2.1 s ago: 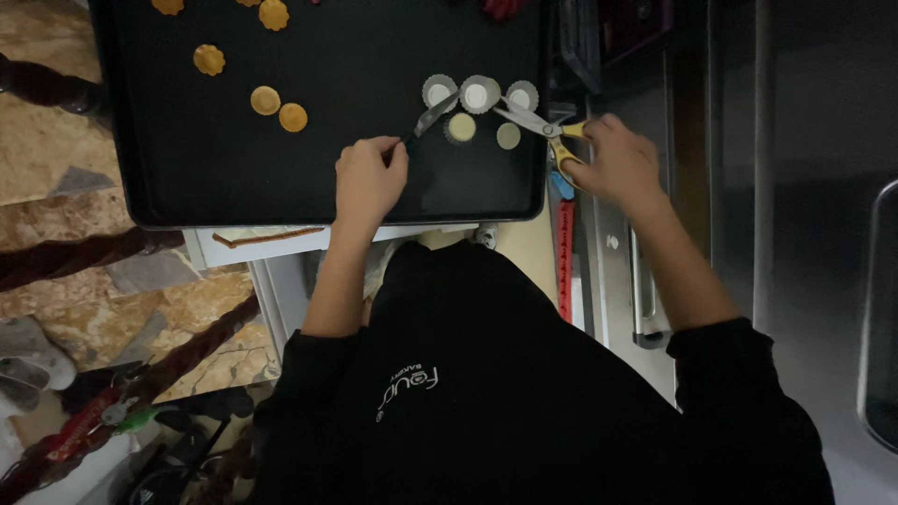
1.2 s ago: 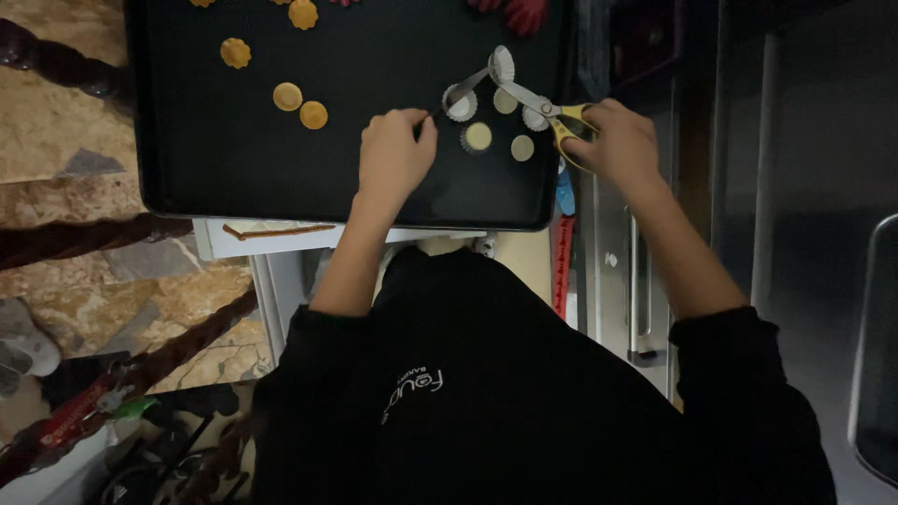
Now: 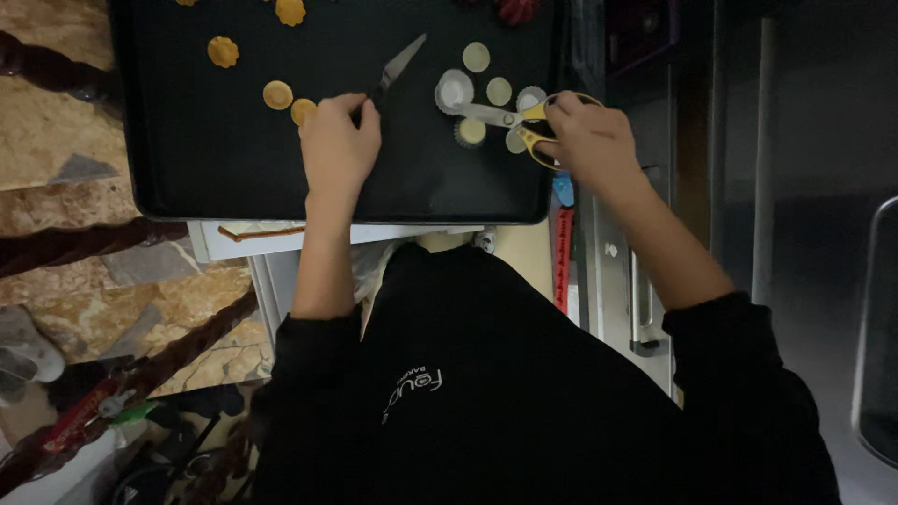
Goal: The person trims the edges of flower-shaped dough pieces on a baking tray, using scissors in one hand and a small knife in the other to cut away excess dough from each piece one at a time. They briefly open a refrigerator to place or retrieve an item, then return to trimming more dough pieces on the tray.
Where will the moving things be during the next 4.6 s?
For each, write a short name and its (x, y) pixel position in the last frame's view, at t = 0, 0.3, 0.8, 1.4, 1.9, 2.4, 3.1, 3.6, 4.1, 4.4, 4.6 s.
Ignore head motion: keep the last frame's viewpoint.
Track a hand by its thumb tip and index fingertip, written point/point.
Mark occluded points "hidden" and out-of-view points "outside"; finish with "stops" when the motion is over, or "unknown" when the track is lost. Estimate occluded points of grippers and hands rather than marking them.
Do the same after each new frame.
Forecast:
yellow-handled scissors: (511, 119) (527, 133) (543, 159) (533, 158) (526, 162) (561, 151) (541, 156) (524, 157) stops
small palette knife with black handle: (391, 70) (406, 126) (430, 158) (432, 158) (443, 150) (440, 146) (420, 156) (418, 172) stops
pale round dough disc: (473, 129) (473, 129) (481, 133) (480, 130) (485, 116) (510, 115) stops
left hand: (369, 99)/(365, 93) (380, 151)/(382, 150) (403, 176)/(404, 174) (399, 178)/(405, 177) (413, 170)/(414, 165) (416, 165)/(414, 161) (394, 180)/(390, 175) (387, 195)/(390, 192) stops
right hand: (539, 146)/(553, 118) (557, 164)/(567, 124) (563, 189)/(581, 165) (549, 195)/(572, 157) (544, 197)/(563, 162) (577, 190)/(600, 163) (559, 194)/(579, 156) (536, 199)/(563, 160) (543, 191)/(564, 156) stops

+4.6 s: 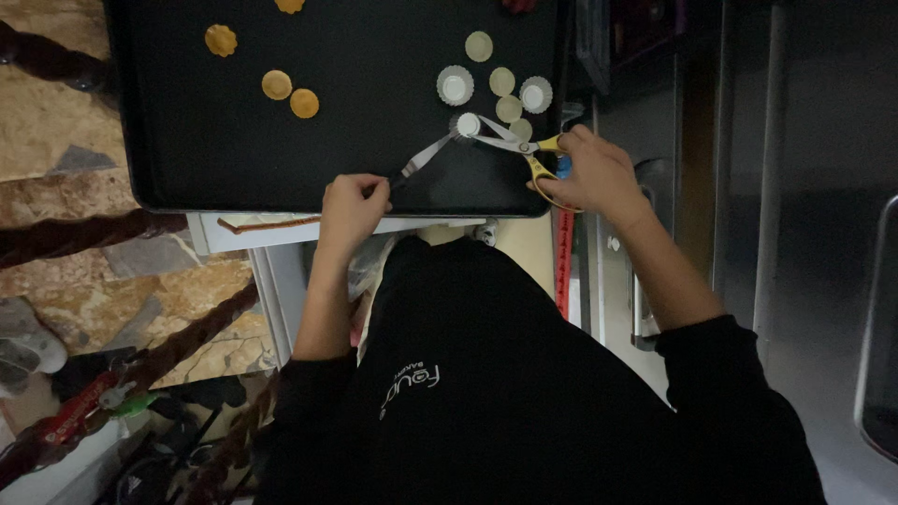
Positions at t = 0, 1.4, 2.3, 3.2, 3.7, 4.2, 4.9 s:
yellow-handled scissors: (523, 147) (527, 144) (542, 163) (502, 185) (527, 155) (563, 211) (505, 158)
small palette knife with black handle: (417, 163) (435, 149) (428, 166) (341, 104) (328, 134) (368, 137) (273, 132)
fluted tart tin lined with dough: (466, 126) (479, 118) (485, 149) (435, 133) (499, 140) (521, 167) (434, 77)
left hand: (383, 185)/(388, 185) (402, 174)/(405, 172) (397, 192)/(396, 183) (314, 171)/(307, 151) (309, 194)/(302, 179) (341, 190)/(337, 175) (270, 198)/(262, 181)
right hand: (542, 189)/(567, 153) (543, 185)/(559, 156) (552, 201)/(573, 190) (523, 224)/(525, 212) (554, 183)/(539, 209) (576, 250)/(603, 221) (528, 205)/(515, 201)

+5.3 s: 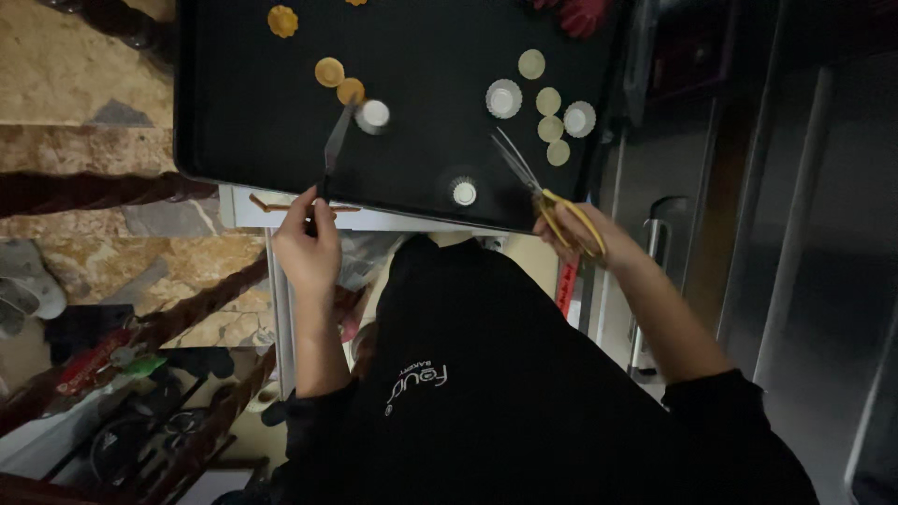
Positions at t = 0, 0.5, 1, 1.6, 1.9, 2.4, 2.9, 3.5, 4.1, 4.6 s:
yellow-handled scissors: (535, 187) (457, 155) (446, 149) (466, 125) (495, 134) (558, 184) (528, 194) (529, 131) (499, 134) (489, 129)
small palette knife with black handle: (334, 146) (342, 166) (360, 157) (390, 135) (401, 164) (414, 188) (431, 187) (377, 171) (379, 168) (366, 165)
fluted tart tin lined with dough: (373, 115) (373, 115) (377, 122) (408, 89) (442, 104) (479, 155) (476, 167) (452, 76) (450, 94) (431, 88)
left hand: (320, 200)/(315, 188) (322, 204)/(320, 201) (338, 190)/(338, 184) (366, 170)/(370, 158) (375, 192)/(376, 185) (384, 214)/(386, 209) (402, 213)/(402, 205) (356, 206)/(354, 196) (358, 209)/(356, 201) (348, 209)/(344, 199)
right hand: (554, 199)/(538, 233) (457, 170)/(482, 196) (449, 158)/(467, 185) (476, 171)/(503, 132) (510, 179)/(541, 132) (559, 218)/(585, 222) (536, 225)/(553, 227) (537, 167)/(564, 136) (518, 172)/(539, 130) (514, 169)/(524, 139)

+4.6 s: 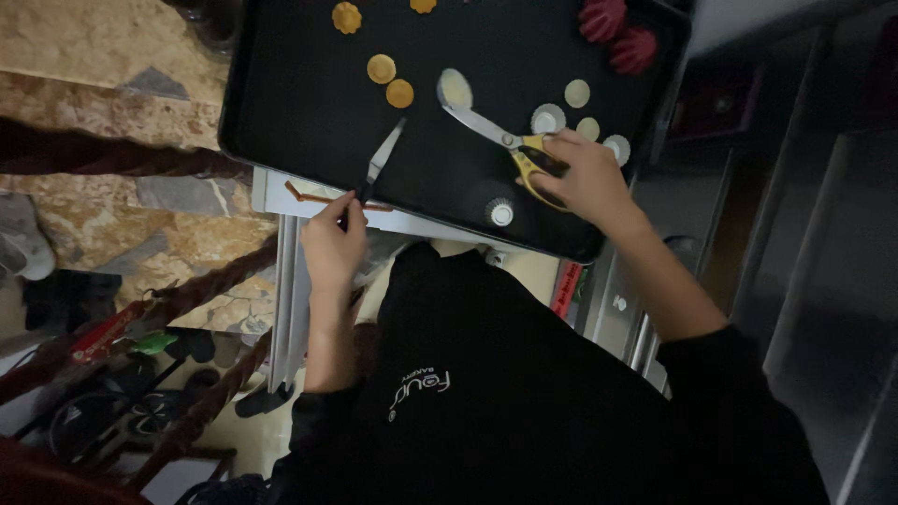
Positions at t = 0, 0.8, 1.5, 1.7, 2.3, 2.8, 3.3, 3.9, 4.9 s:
yellow-handled scissors: (508, 140) (561, 205) (531, 229) (525, 229) (502, 242) (516, 212) (515, 204) (495, 194) (496, 190)
small palette knife with black handle: (379, 159) (407, 180) (433, 210) (444, 195) hidden hidden (432, 179) (436, 157) (439, 151)
fluted tart tin lined with dough: (455, 91) (483, 201) (473, 199) (469, 200) (453, 195) (453, 195) (463, 173) (458, 148) (460, 144)
left hand: (355, 201)/(351, 191) (378, 218)/(376, 207) (403, 237)/(400, 230) (412, 235)/(407, 237) (424, 228)/(417, 233) (420, 225)/(407, 227) (417, 204)/(408, 213) (426, 196)/(426, 181) (427, 178)/(420, 187)
right hand: (527, 182)/(541, 155) (565, 237)/(572, 233) (545, 268)/(576, 242) (536, 269)/(568, 241) (517, 280)/(543, 248) (533, 244)/(551, 233) (519, 241)/(554, 242) (492, 232)/(518, 241) (496, 229)/(521, 238)

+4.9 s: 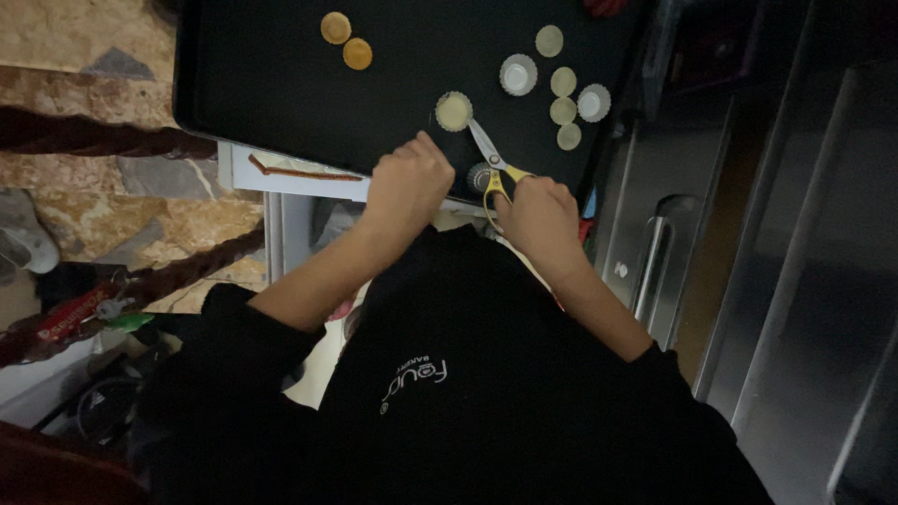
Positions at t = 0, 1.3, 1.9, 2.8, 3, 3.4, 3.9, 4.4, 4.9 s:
yellow-handled scissors: (494, 159) (491, 147) (493, 141) (497, 134) (496, 133) (539, 76) (509, 133) (500, 139) (512, 142)
small palette knife with black handle: (432, 119) (421, 109) (424, 87) (421, 90) (421, 90) (355, 7) (327, 118) (359, 124) (344, 128)
fluted tart tin lined with dough: (453, 111) (445, 105) (444, 100) (448, 92) (447, 92) (472, 11) (446, 97) (449, 95) (450, 156)
left hand: (421, 149)/(415, 158) (415, 138)/(404, 160) (383, 110)/(384, 119) (392, 130)/(392, 137) (384, 122)/(377, 136) (295, 77)/(293, 61) (306, 156)/(298, 146) (334, 165)/(329, 155) (325, 169)/(319, 159)
right hand: (495, 199)/(521, 207) (498, 189)/(521, 182) (504, 181)/(524, 176) (506, 178)/(527, 171) (507, 178)/(529, 171) (549, 128)/(574, 125) (514, 172)/(539, 161) (511, 168)/(525, 168) (509, 179)/(546, 167)

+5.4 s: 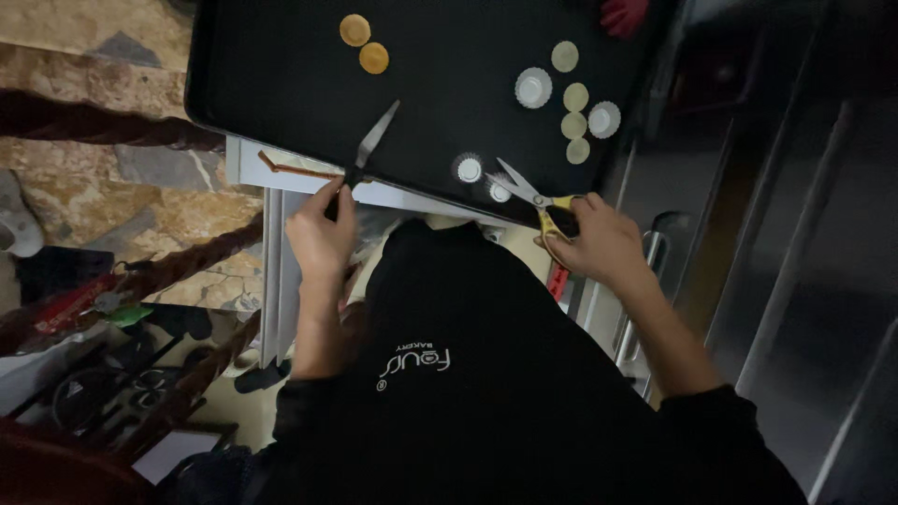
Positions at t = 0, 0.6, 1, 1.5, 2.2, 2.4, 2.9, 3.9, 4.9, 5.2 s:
yellow-handled scissors: (539, 201) (529, 199) (551, 182) (552, 182) (541, 160) (557, 155) (566, 97) (512, 96) stops
small palette knife with black handle: (368, 146) (429, 186) (457, 162) (428, 158) (388, 163) (407, 153) (454, 99) (443, 64) (426, 65) (430, 67)
fluted tart tin lined with dough: (469, 168) (467, 166) (498, 140) (501, 140) (495, 77) (502, 62) (505, 72) (473, 57) (464, 58) (457, 60)
left hand: (345, 190)/(340, 177) (398, 205)/(398, 201) (428, 183)/(426, 175) (396, 189)/(393, 178) (365, 196)/(361, 188) (383, 186)/(378, 177) (425, 123)/(424, 116) (418, 119)/(417, 114) (408, 105)/(402, 109) (404, 107)/(398, 111)
right hand: (538, 240)/(574, 215) (528, 233)/(558, 231) (547, 213)/(563, 218) (559, 213)/(571, 215) (542, 200)/(558, 185) (551, 193)/(571, 185) (580, 131)/(602, 128) (507, 141)/(535, 138) (522, 142)/(548, 147) (522, 126)/(546, 130)

